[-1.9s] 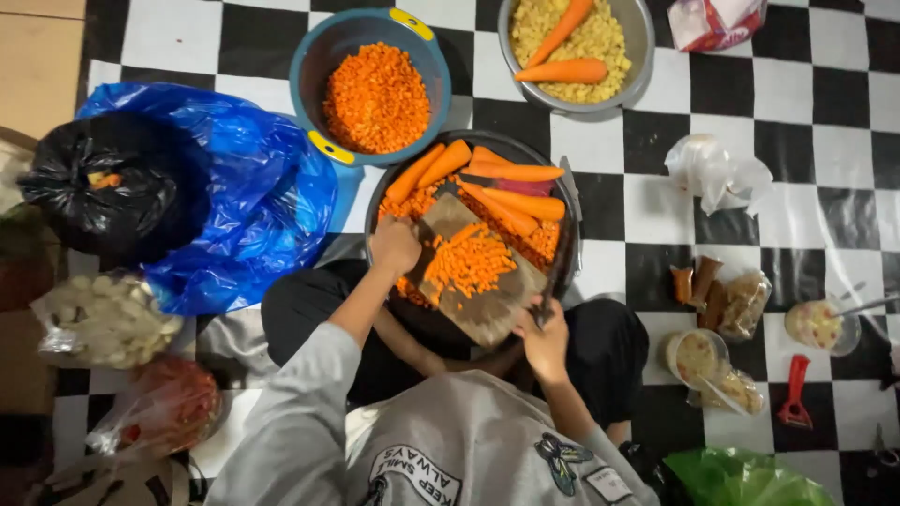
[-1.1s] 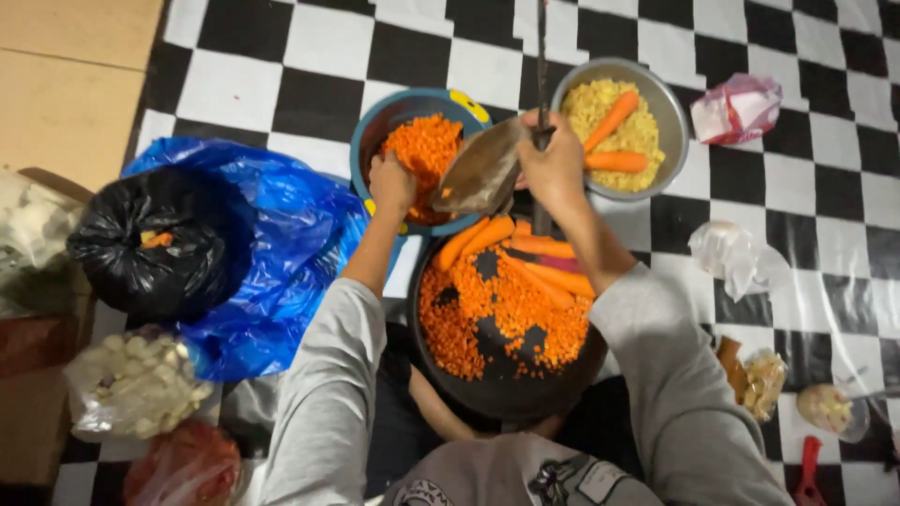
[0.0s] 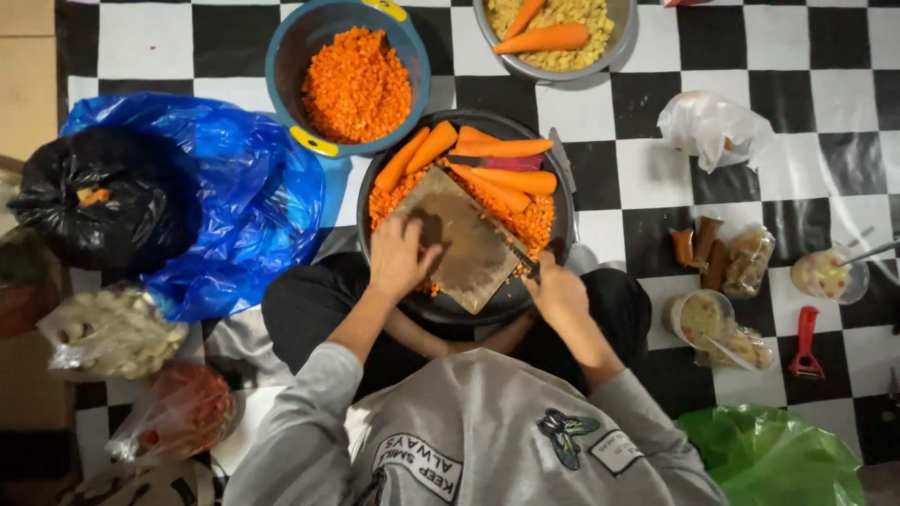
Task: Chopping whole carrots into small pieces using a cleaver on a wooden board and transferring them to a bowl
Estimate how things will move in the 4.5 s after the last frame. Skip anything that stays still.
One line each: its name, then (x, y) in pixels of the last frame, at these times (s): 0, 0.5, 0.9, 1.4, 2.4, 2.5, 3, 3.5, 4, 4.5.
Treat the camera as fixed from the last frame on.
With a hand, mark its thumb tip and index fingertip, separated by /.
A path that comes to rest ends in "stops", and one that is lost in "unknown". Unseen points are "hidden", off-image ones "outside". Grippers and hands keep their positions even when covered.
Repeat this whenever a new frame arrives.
cleaver with dark handle: (517, 253) (541, 231) (569, 233) stops
small pink-handled knife: (499, 163) (499, 163) (499, 163) (535, 165) (538, 306) (555, 263) (481, 250) (491, 240) stops
peeled carrot: (544, 39) (544, 39) (544, 39) (544, 39) (566, 38) (561, 46) (487, 226) (502, 217) stops
left hand: (441, 248)/(420, 220) (416, 236)/(415, 232) (345, 108)/(329, 108) (414, 249)/(416, 241) (515, 62)/(512, 56) (486, 69)/(486, 70) (453, 246)/(440, 253) (454, 244)/(446, 249) (464, 242)/(454, 241) (457, 238)/(447, 232)
right hand: (528, 281)/(542, 262) (546, 237)/(544, 217) (514, 176)/(511, 168) (478, 168)/(481, 162) (528, 282)/(522, 291) (534, 258)/(527, 266) (466, 273)/(472, 262) (464, 271)/(468, 285) (461, 274)/(464, 255) (474, 265)/(471, 266)

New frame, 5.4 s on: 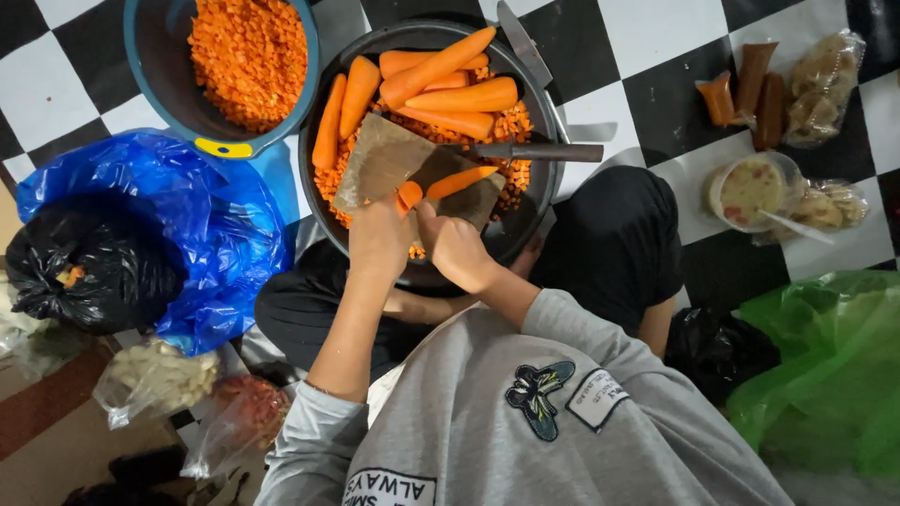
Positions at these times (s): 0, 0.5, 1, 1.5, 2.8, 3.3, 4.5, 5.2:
peeled carrot: (408, 197) (404, 191) (389, 191) (397, 201) (399, 199) (400, 198) (400, 198) (382, 168)
left hand: (404, 212)/(398, 214) (400, 212)/(385, 206) (380, 204)/(372, 194) (401, 213)/(381, 192) (400, 218)/(393, 217) (397, 219)/(390, 214) (409, 207)/(392, 182) (380, 167)/(361, 157)
right hand: (426, 223)/(431, 224) (429, 208)/(433, 208) (427, 205)/(433, 205) (437, 208)/(438, 207) (423, 231)/(425, 232) (420, 234)/(421, 234) (400, 216)/(424, 237) (431, 213)/(432, 197)

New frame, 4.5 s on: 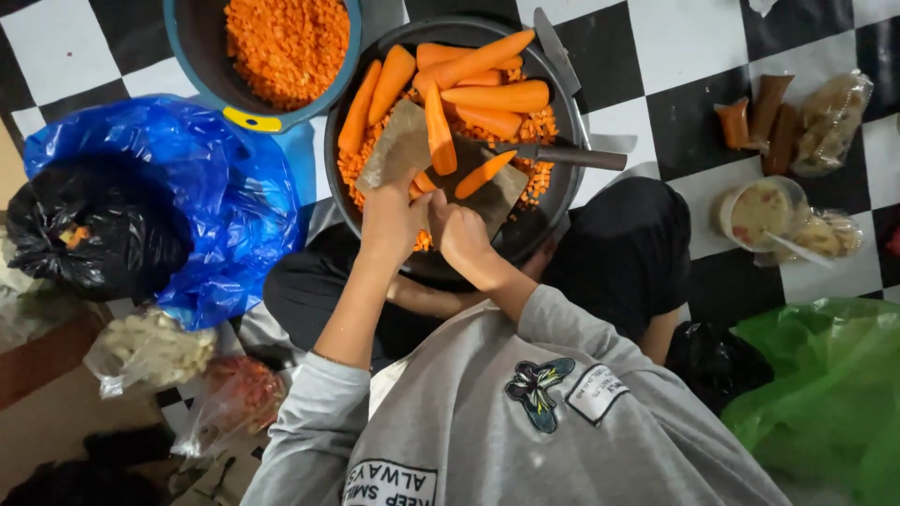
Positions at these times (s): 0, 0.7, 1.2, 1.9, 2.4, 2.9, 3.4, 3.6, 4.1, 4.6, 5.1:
small pink-handled knife: hidden hidden hidden hidden hidden hidden (464, 212) (491, 180) (460, 182) (412, 232) (380, 245)
peeled carrot: (420, 184) (403, 155) (387, 161) (407, 213) (409, 212) (395, 208) (410, 155) (414, 146) (418, 135) (328, 177) (213, 211)
left hand: (428, 193)/(413, 168) (401, 154)/(383, 143) (376, 154)/(372, 138) (407, 196)/(397, 201) (409, 203)/(398, 201) (371, 197)/(383, 183) (443, 185)/(404, 170) (434, 177)/(378, 155) (443, 171)/(399, 155) (367, 183)/(353, 169) (230, 194)/(231, 199)
right hand: (416, 203)/(437, 227) (444, 206)/(446, 190) (451, 212)/(452, 204) (427, 236)/(440, 250) (423, 227)/(436, 234) (435, 217)/(439, 218) (460, 225)/(472, 216) (475, 196)/(503, 178) (453, 183)/(469, 166) (374, 208)/(364, 194) (336, 230)/(344, 193)

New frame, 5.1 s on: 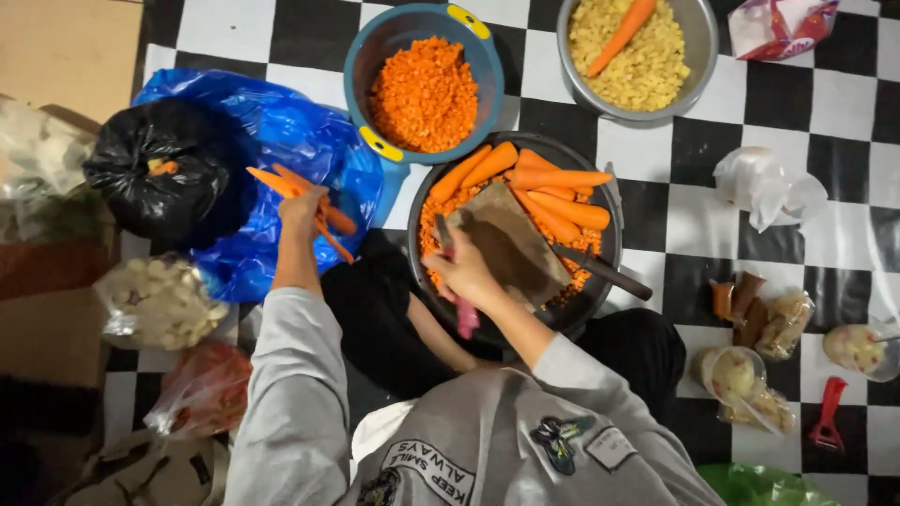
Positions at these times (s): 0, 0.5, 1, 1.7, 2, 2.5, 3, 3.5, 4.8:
small pink-handled knife: (458, 288) (529, 335) (532, 287) (513, 280) hidden hidden hidden hidden hidden
slender peeled carrot: (458, 174) (471, 169) (506, 252) (516, 268) (519, 268) (502, 256) (518, 263) (515, 263) (494, 237)
left hand: (321, 191)/(316, 196) (457, 183)/(453, 182) (507, 262)/(502, 247) (510, 275)/(506, 273) (525, 278)/(509, 267) (500, 265)/(486, 261) (522, 277)/(511, 265) (512, 277)/(503, 268) (496, 238)/(485, 232)
right hand: (431, 260)/(443, 232) (515, 305)/(514, 310) (523, 284)/(522, 292) (516, 295)/(517, 296) (513, 296)/(512, 297) (517, 281)/(516, 284) (513, 296)/(520, 304) (514, 292)/(517, 296) (512, 279)/(510, 281)

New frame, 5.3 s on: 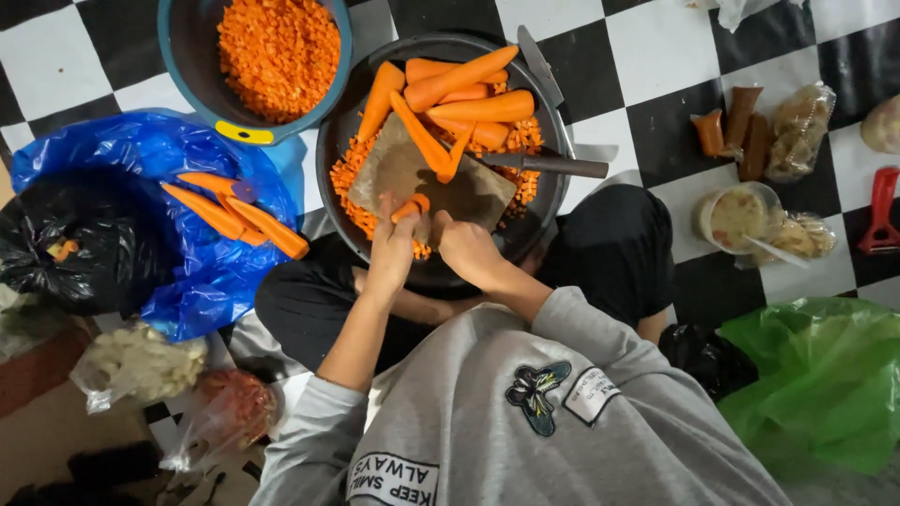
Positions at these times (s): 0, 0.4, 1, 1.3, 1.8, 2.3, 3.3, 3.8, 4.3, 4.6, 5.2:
small pink-handled knife: hidden hidden hidden hidden (439, 210) (454, 218) (424, 212) (298, 251) (448, 241) (468, 229) (431, 205)
slender peeled carrot: (411, 209) (413, 210) (415, 206) (414, 208) (378, 185) (385, 203) (378, 141) (205, 198) (210, 233) stops
thick peeled carrot: (381, 97) (381, 97) (381, 97) (381, 97) (381, 97) (381, 97) (381, 97) (381, 97) (385, 97) (368, 94) (413, 192)
left hand: (414, 210)/(392, 192) (418, 214)/(391, 198) (423, 211)/(408, 198) (422, 210)/(417, 196) (341, 159)/(336, 159) (387, 211)/(373, 204) (397, 163)/(376, 163) (224, 207)/(218, 221) (371, 118)/(361, 105) (355, 123)/(345, 109) (417, 206)/(406, 203)
right hand: (443, 231)/(447, 229) (432, 237)/(439, 244) (435, 230)/(439, 233) (440, 229)/(444, 232) (440, 223)/(445, 222) (447, 230)/(457, 234) (404, 187)/(401, 167) (240, 231)/(251, 217) (443, 258)/(450, 246) (454, 221)/(459, 229) (433, 220)/(439, 215)

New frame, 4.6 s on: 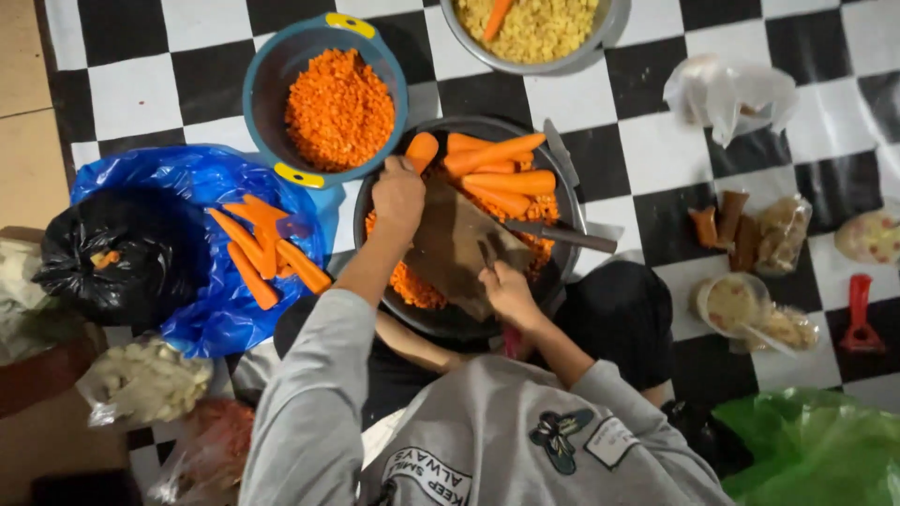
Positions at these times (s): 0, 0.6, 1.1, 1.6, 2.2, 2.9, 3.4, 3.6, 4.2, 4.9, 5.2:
small pink-handled knife: (496, 281) (468, 255) (464, 261) hidden hidden hidden hidden hidden hidden hidden hidden
thick peeled carrot: (419, 153) (456, 242) (460, 243) (460, 241) (449, 240) (459, 240) (460, 241) (459, 238) (434, 229) (443, 242) (450, 243)
left hand: (404, 177)/(396, 163) (457, 255)/(447, 251) (457, 261)/(443, 257) (464, 253)/(443, 252) (448, 256)/(435, 240) (445, 261)/(438, 252) (455, 255)/(442, 252) (458, 249)/(439, 247) (440, 251)/(425, 234) (448, 250)/(430, 247) (447, 268)/(439, 253)
right hand: (484, 273)/(487, 280) (469, 270)/(473, 265) (466, 276)/(472, 287) (464, 260)/(466, 269) (470, 271)/(468, 271) (464, 276)/(465, 276) (462, 261)/(462, 269) (459, 263)/(460, 265) (459, 248)/(460, 248) (462, 258)/(465, 259) (466, 274)/(469, 276)

